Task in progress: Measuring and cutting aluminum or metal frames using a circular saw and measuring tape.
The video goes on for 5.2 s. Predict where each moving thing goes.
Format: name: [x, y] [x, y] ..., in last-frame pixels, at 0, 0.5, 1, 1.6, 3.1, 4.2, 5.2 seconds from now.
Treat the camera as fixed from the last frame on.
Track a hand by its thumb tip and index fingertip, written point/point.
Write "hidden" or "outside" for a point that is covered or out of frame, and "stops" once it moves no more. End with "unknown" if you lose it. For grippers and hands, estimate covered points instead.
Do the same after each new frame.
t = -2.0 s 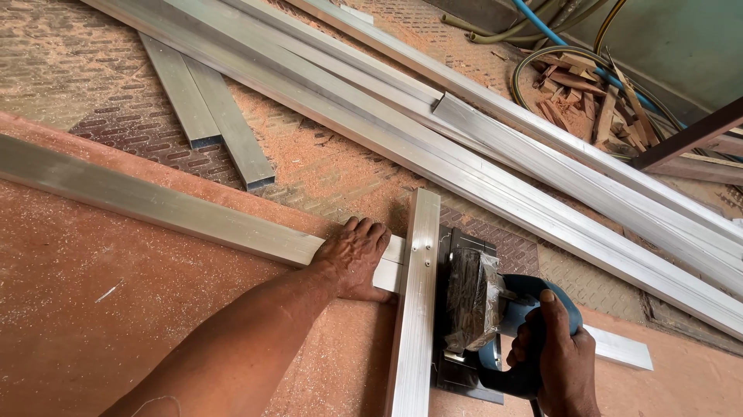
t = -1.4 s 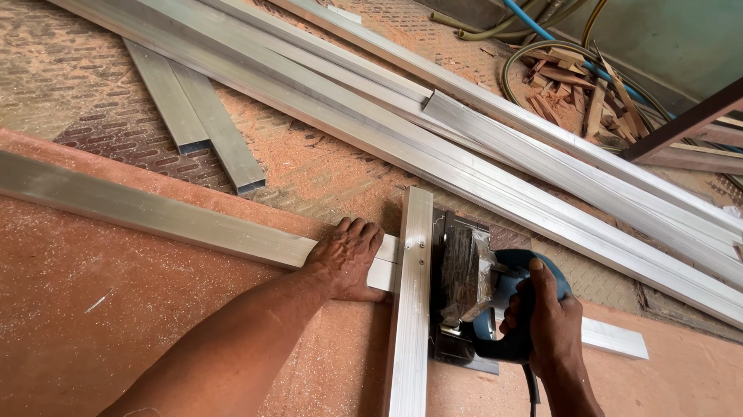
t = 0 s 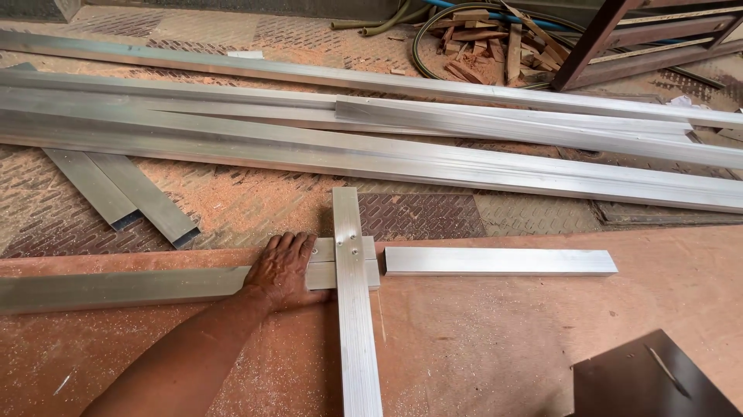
blue circular saw: hidden hidden outside [567, 415] stops
long aluminum tube: [151, 288] [161, 284] [213, 271] hidden hidden hidden hidden
short aluminum tube offcut: [499, 261] [499, 261] [489, 272] [579, 331] hidden hidden hidden
left hand: [328, 299]/[309, 234] [322, 299]/[305, 233] [374, 259]/[371, 218] [517, 309]/[501, 276] unknown

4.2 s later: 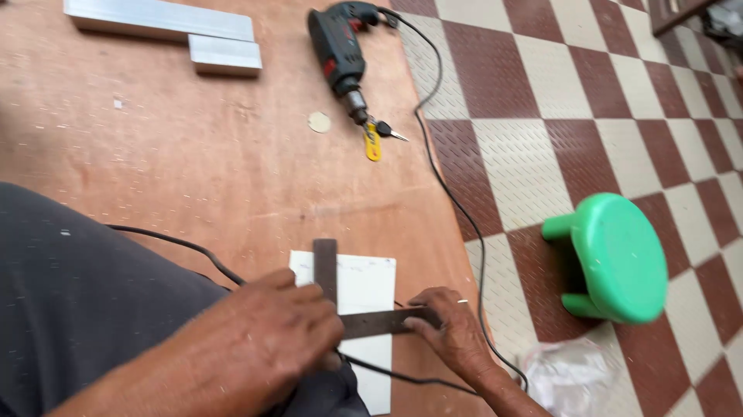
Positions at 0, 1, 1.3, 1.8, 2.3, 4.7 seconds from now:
black saw power cord: [279, 307] [397, 293] [395, 275] [462, 285] outside hidden
metal try square: [354, 319] [421, 251] [421, 251] [421, 251] [421, 251] hidden
clear plastic bag: [569, 376] [603, 240] [576, 235] [576, 235] hidden hidden
left hand: [331, 360]/[318, 349] [541, 319]/[509, 312] [558, 291]/[526, 288] [497, 284]/[469, 284] [252, 391]/[241, 345] outside
right hand: [414, 325]/[422, 309] [628, 283]/[637, 282] [560, 366]/[563, 364] [589, 404]/[590, 409] [419, 274]/[406, 284] outside

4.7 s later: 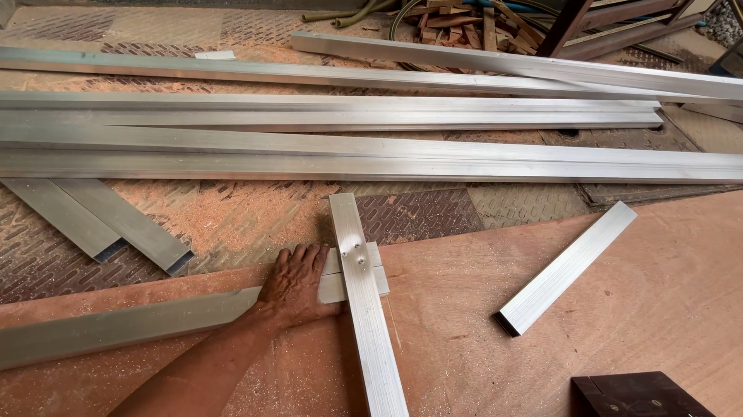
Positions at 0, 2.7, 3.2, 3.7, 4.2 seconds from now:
long aluminum tube: [151, 321] [162, 321] [56, 342] [76, 343] [105, 341]
T-shaped aluminum cutting guide: [367, 307] [367, 307] [384, 303] [387, 315] hidden
left hand: [338, 312]/[320, 245] [324, 309]/[306, 243] [235, 339]/[224, 279] [220, 330]/[212, 285] [109, 359]/[107, 318]

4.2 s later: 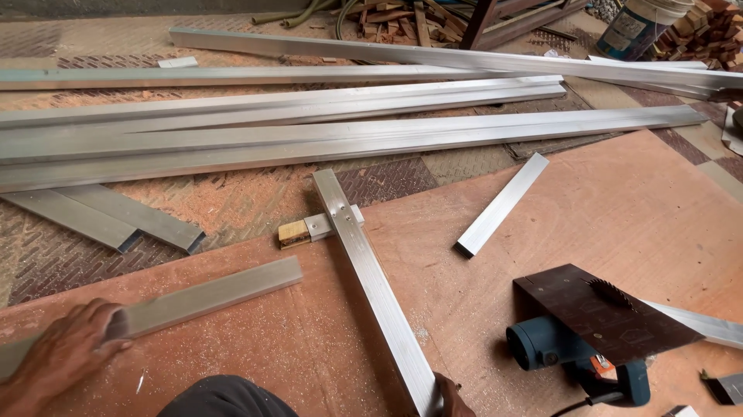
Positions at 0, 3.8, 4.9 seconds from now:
long aluminum tube: [134, 321] [112, 361] [112, 361]
orange tape measure: [602, 367] [584, 353] [211, 266]
left hand: [128, 345]/[117, 312] [603, 372]/[561, 335] [239, 284]/[215, 255]

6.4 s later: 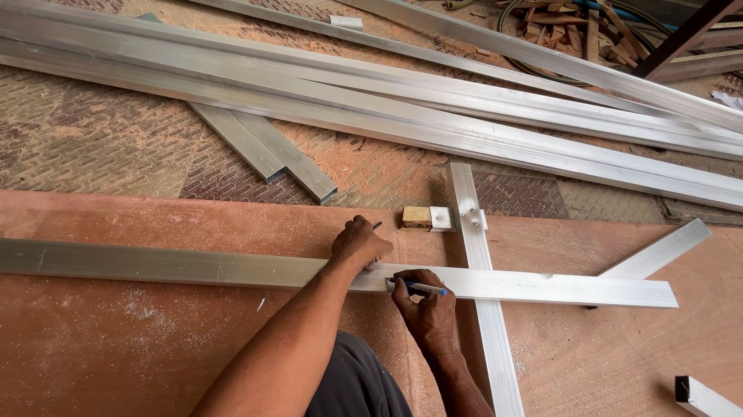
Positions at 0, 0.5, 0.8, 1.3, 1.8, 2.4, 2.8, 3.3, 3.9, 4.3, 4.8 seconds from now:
orange tape measure: [368, 250] [368, 249] [369, 250] [369, 251] [368, 251] [368, 250] [369, 251] [369, 251] [368, 251] [369, 252] [499, 303]
blue and white pen: [418, 286] [421, 282] [431, 279] [426, 281] [430, 283] [417, 281] [415, 281] [422, 283] [421, 283] [462, 284] [554, 390]
left hand: [386, 249]/[360, 229] [384, 251]/[359, 228] [383, 250]/[359, 229] [383, 251]/[358, 228] [382, 251]/[358, 229] [382, 251]/[358, 229] [383, 252]/[358, 227] [383, 251]/[358, 229] [382, 253]/[357, 227] [386, 253]/[359, 225] [486, 322]/[495, 288]
right hand: [395, 282]/[399, 280] [401, 277]/[404, 273] [409, 275]/[411, 273] [403, 277]/[407, 274] [406, 278]/[409, 276] [395, 279]/[400, 276] [392, 279]/[395, 275] [397, 279]/[402, 278] [399, 278]/[403, 279] [438, 273]/[431, 276] [534, 348]/[512, 340]

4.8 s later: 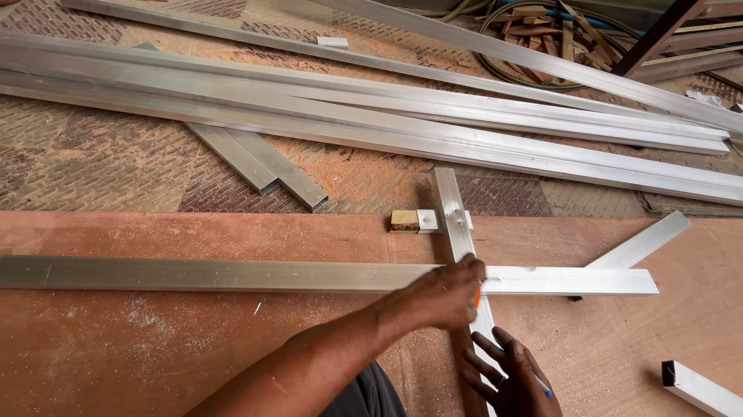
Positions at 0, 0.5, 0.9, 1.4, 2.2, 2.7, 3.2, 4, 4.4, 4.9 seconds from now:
long aluminum tube: [302, 276] [341, 291] [345, 275] [400, 307] [362, 314] [346, 310] stops
orange tape measure: [476, 297] [558, 405] [553, 397] [542, 396] [573, 387] [466, 269] [439, 301] stops
blue and white pen: [536, 380] [552, 393] [563, 402] [568, 395] [611, 392] [542, 348] [516, 346] [524, 344] [530, 343] [537, 350]
left hand: [464, 315]/[473, 283] [471, 339]/[469, 299] [414, 284]/[414, 256] [469, 327]/[486, 291] [498, 345]/[479, 296] [487, 283]/[470, 260] [454, 316]/[445, 299] stops
right hand: [514, 339]/[496, 335] [557, 381]/[545, 376] [536, 375]/[543, 366] [562, 362]/[543, 354] [587, 375]/[602, 352] [529, 330]/[513, 319] [498, 334]/[502, 331] [506, 332]/[510, 331] [514, 331]/[517, 333] [519, 335]/[522, 337]

